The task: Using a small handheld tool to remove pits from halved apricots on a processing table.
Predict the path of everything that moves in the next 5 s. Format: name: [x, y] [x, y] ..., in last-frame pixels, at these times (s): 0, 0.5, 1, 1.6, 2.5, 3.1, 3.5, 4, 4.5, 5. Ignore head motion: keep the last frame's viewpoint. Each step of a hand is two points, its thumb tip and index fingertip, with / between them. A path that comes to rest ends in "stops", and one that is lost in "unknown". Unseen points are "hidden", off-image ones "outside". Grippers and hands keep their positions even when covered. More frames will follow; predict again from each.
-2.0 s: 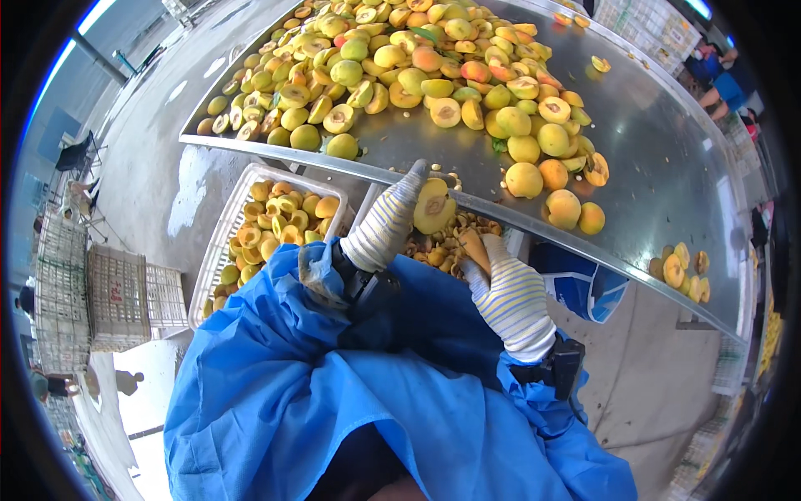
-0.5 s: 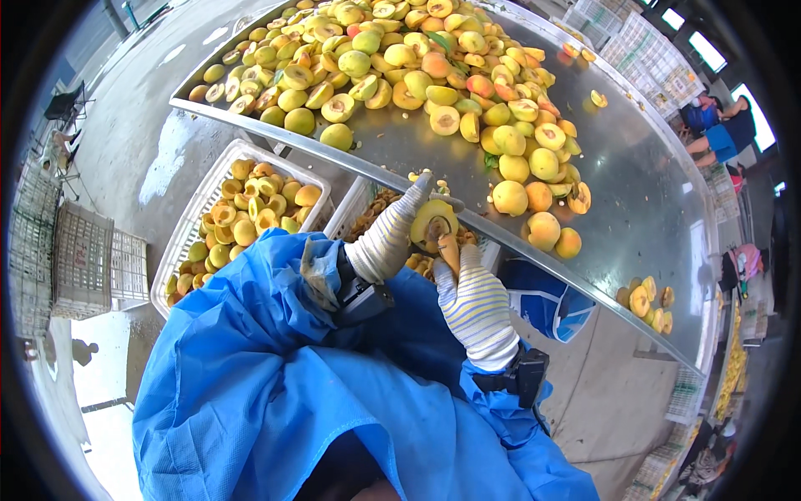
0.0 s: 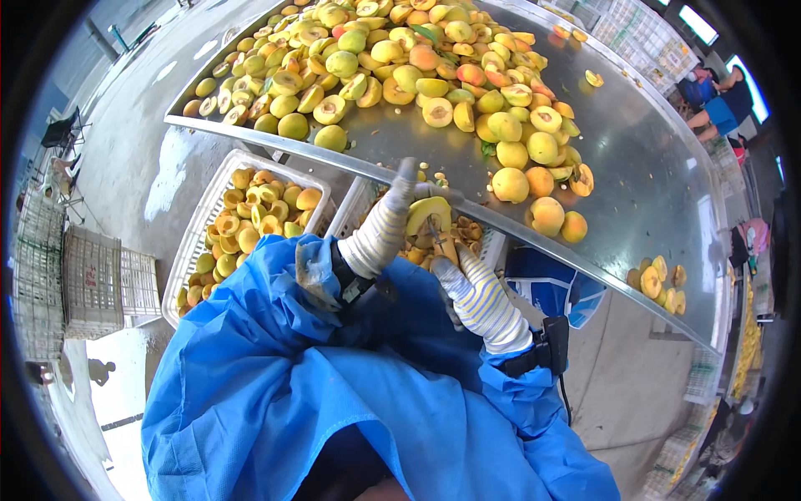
wooden-handled pitting tool: [446, 247] [428, 257] [419, 248] [457, 259] [465, 237] [453, 243] [435, 245] stops
yellow-green apricot half: [330, 139] [330, 139] [330, 139] [330, 139] [419, 174] [441, 216] stops
left hand: [419, 169]/[451, 197] [429, 177]/[446, 205] [425, 166]/[447, 192] [312, 179]/[317, 179] [403, 142]/[435, 143] [427, 186]/[456, 179] [416, 170]/[444, 193] [428, 187]/[451, 185] [417, 189]/[439, 184] [417, 160]/[449, 183]
right hand: [435, 262]/[438, 259] [434, 260]/[419, 284] [424, 259]/[408, 280] [445, 272]/[459, 254] [453, 257]/[460, 242] [446, 261]/[461, 246] [423, 262]/[439, 246] [428, 259]/[447, 242] [420, 262]/[437, 242] [426, 258]/[418, 251]

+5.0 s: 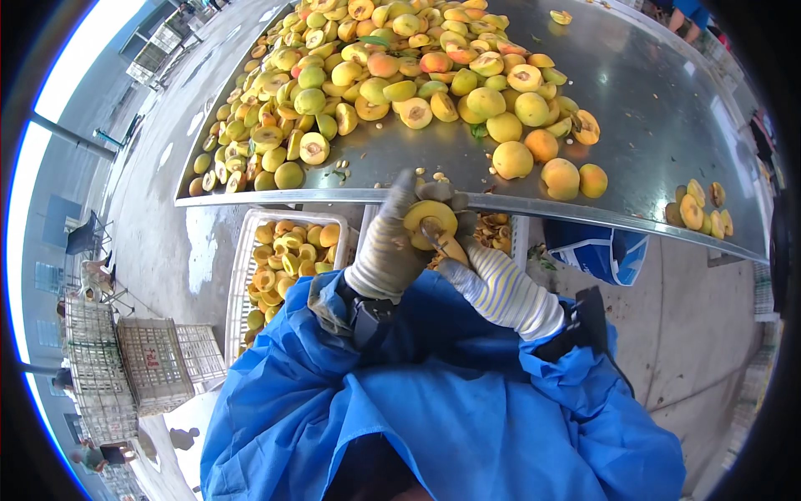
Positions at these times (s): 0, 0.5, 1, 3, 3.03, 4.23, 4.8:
wooden-handled pitting tool: [448, 247] [432, 263] [433, 269] [469, 236] [466, 237] [458, 242] [466, 256]
pale apricot half with reddish center: [314, 148] [314, 148] [314, 148] [438, 221] [440, 224] [438, 216] [448, 226]
left hand: [395, 174]/[437, 184] [421, 184]/[440, 196] [416, 180]/[440, 203] [403, 176]/[450, 188] [402, 175]/[454, 194] [411, 196]/[454, 192] [440, 212]/[469, 203]
right hand: [439, 265]/[433, 259] [440, 266]/[428, 280] [454, 260]/[435, 303] [463, 258]/[477, 239] [461, 261]/[476, 239] [458, 255]/[452, 272] [467, 259]/[462, 284]

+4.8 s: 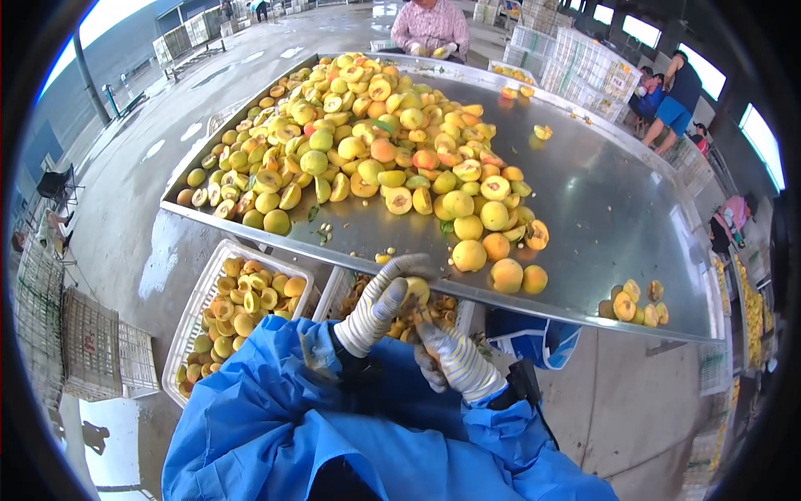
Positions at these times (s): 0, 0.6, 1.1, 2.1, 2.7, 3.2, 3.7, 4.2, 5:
wooden-handled pitting tool: [423, 321] [406, 326] [411, 327] [434, 320] [482, 293] [458, 296] [429, 309] [419, 320] [425, 308]
large golden apricot half: [469, 256] [469, 256] [469, 256] [469, 256] [476, 248] [438, 264] [424, 287] [422, 287] [401, 271]
left hand: [411, 281]/[432, 279] [412, 262]/[428, 289] [399, 256]/[428, 275] [272, 326]/[255, 308] [473, 259]/[478, 235] [419, 242]/[449, 234] [407, 247]/[435, 260] [411, 250]/[431, 271] [388, 234]/[411, 241]
right hand: [424, 322]/[415, 344] [417, 324]/[403, 353] [426, 319]/[404, 349] [425, 334]/[433, 315] [466, 306]/[467, 289] [451, 311]/[449, 305] [420, 326]/[438, 314] [433, 315]/[414, 344] [418, 322]/[431, 311]

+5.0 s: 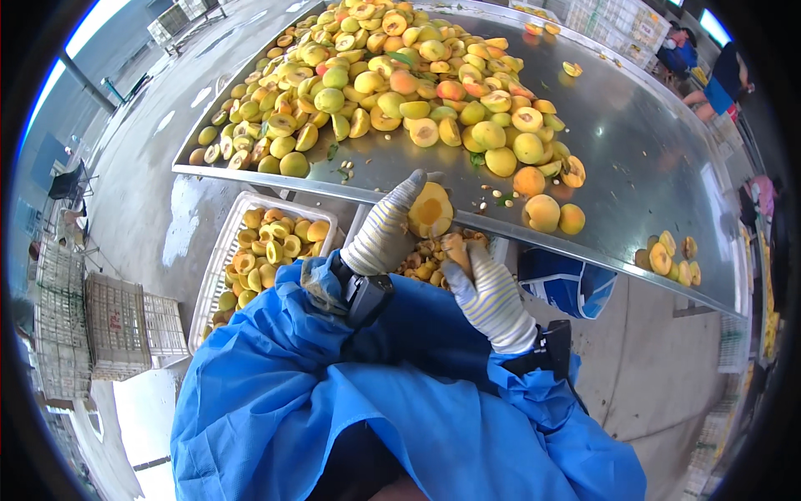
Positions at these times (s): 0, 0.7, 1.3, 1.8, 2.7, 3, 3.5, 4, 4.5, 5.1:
wooden-handled pitting tool: [456, 252] [461, 272] [472, 263] [476, 239] [451, 256] [459, 256] [451, 267] [445, 271] [457, 273] [529, 242]
yellow apricot half with dark center: hidden hidden [455, 144] [428, 195] [446, 235] [447, 227] [447, 231] [443, 226] hidden hidden
left hand: [413, 171]/[439, 179] [365, 176]/[361, 150] [457, 135]/[449, 121] [402, 165]/[428, 161] [439, 185]/[464, 225] [429, 179]/[462, 205] [435, 179]/[459, 206] [433, 175]/[453, 197] [310, 209]/[310, 206] [529, 218]/[560, 211]
right hand: [448, 267]/[462, 255] [454, 284]/[473, 269] [459, 278]/[472, 255] [464, 261]/[471, 248] [442, 277]/[454, 260] [455, 264]/[443, 282] [468, 261]/[443, 288] [471, 268]/[440, 296] [446, 285]/[461, 275] [519, 258]/[516, 241]

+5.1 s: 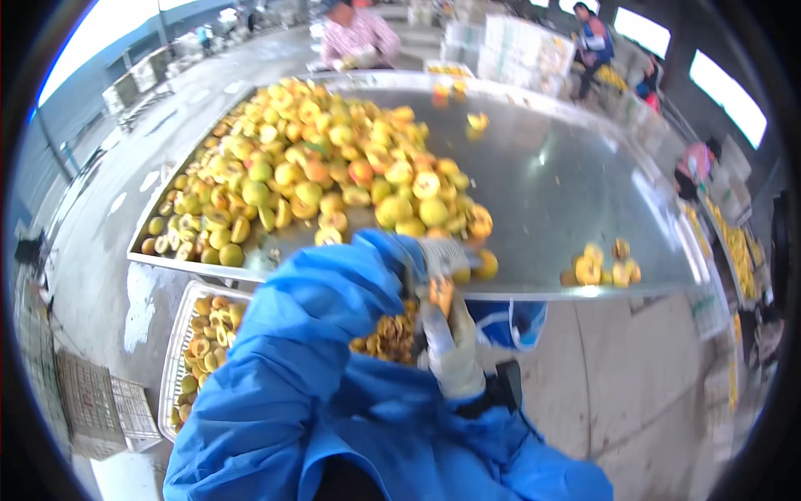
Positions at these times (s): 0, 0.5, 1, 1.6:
wooden-handled pitting tool: [441, 294] [423, 278] [386, 301] [377, 308]
large orange-yellow apricot half: [458, 269] [388, 251] [363, 278] [366, 282]
left hand: [455, 273]/[485, 261] [364, 237]/[397, 222] [344, 250]/[379, 254] [359, 258]/[379, 265]
right hand: [432, 309]/[430, 295] [421, 295]/[417, 291] [381, 319]/[397, 298] [374, 326]/[365, 335]

